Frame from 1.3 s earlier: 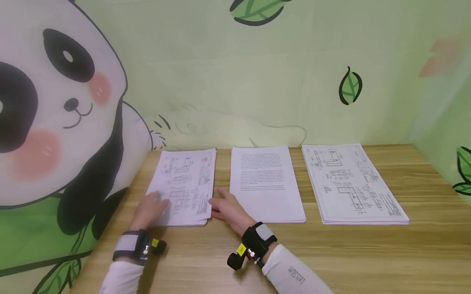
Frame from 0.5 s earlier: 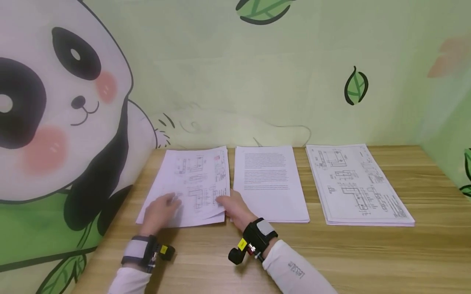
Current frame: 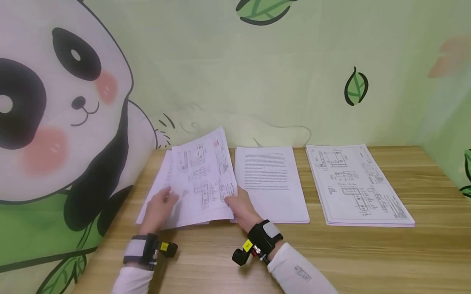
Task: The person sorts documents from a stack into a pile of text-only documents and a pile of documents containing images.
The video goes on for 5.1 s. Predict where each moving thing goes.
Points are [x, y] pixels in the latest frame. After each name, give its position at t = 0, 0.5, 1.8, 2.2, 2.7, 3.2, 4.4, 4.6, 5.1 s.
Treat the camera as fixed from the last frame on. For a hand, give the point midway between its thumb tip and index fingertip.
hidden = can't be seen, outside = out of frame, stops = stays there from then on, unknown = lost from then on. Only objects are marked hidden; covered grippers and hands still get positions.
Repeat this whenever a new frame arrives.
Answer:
technical drawing sheet with small red stamp: [202, 178] [218, 165] [288, 156] [306, 158] [339, 164] hidden [354, 182] stops
left hand: [176, 186] [189, 177] [252, 165] [269, 168] [302, 183] [315, 197] [303, 189] [284, 179] [230, 166]
right hand: [224, 188] [244, 177] [307, 169] [330, 168] [364, 171] unknown

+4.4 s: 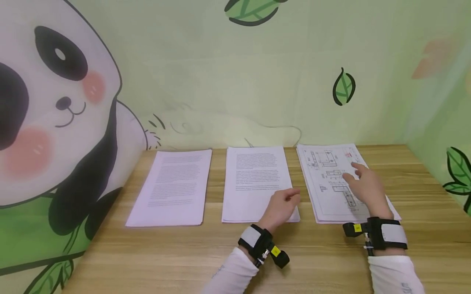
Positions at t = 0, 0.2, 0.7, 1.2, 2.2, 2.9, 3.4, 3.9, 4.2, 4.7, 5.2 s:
text-only sheet: [174, 185] [174, 185] [174, 185] [174, 185] [174, 185] [185, 184] [191, 173] [209, 157] [237, 160] [260, 171] [260, 182]
left hand: [293, 188] [275, 178] [221, 166] [185, 172] [159, 186] [164, 184] [165, 178] [186, 166] [208, 164] [227, 171] [226, 177]
right hand: [337, 166] [321, 164] [283, 164] [245, 169] [205, 194] [208, 193] [217, 185] [238, 176] [260, 170] [283, 174] [284, 179]

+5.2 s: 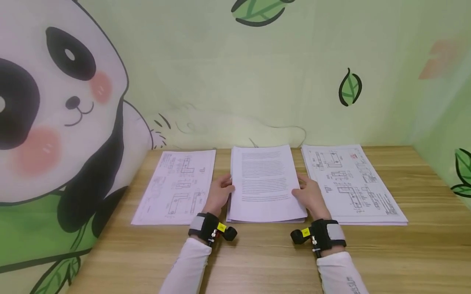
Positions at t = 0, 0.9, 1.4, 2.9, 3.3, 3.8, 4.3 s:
technical drawing sheet: [179, 185] [179, 185] [179, 185] [179, 185] [187, 185] [195, 184] [196, 180]
left hand: [230, 176] [221, 170] [191, 165] [164, 183] [166, 183] [171, 181] [174, 179]
right hand: [288, 179] [279, 176] [241, 176] [211, 189] [215, 189] [219, 190] [225, 187]

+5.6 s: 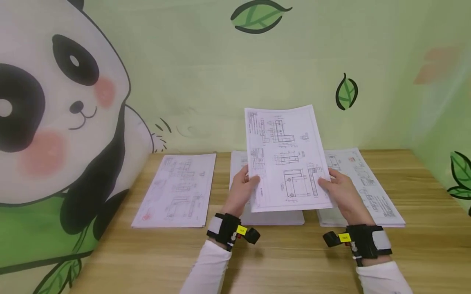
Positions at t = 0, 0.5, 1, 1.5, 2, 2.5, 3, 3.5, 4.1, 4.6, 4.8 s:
technical drawing sheet: [287, 159] [325, 161] [336, 172] [346, 182] stops
left hand: [254, 167] [290, 183] [304, 198] [311, 200] [313, 201] [289, 183] [246, 170] [209, 170] [168, 181] [161, 185] [161, 185]
right hand: [310, 170] [348, 173] unknown

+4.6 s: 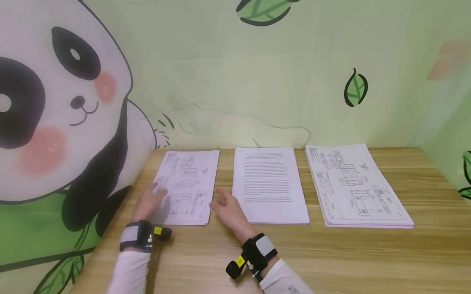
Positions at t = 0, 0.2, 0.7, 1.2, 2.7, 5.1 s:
technical drawing sheet with red corner stamp: [184, 185] [184, 185] [187, 186] [193, 184] [240, 157] [352, 182]
left hand: [164, 182] [164, 182] [166, 184] [172, 184] [212, 166] [316, 197]
right hand: [213, 191] [212, 190] [214, 189] [215, 190] [263, 172] unknown

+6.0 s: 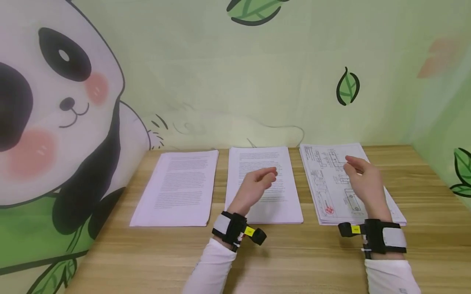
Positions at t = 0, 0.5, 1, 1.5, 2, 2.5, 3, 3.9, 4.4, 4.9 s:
text-only sheet: [180, 186] [180, 186] [180, 186] [180, 186] [180, 186] [180, 186] [182, 187] [190, 185] [197, 167] [221, 156]
left hand: [270, 170] [228, 164] [203, 168] [178, 177] [166, 184] unknown
right hand: [336, 158] [295, 158] [255, 167] [225, 181] [209, 190] [212, 188] [212, 190] [216, 194] [224, 180] [249, 171]

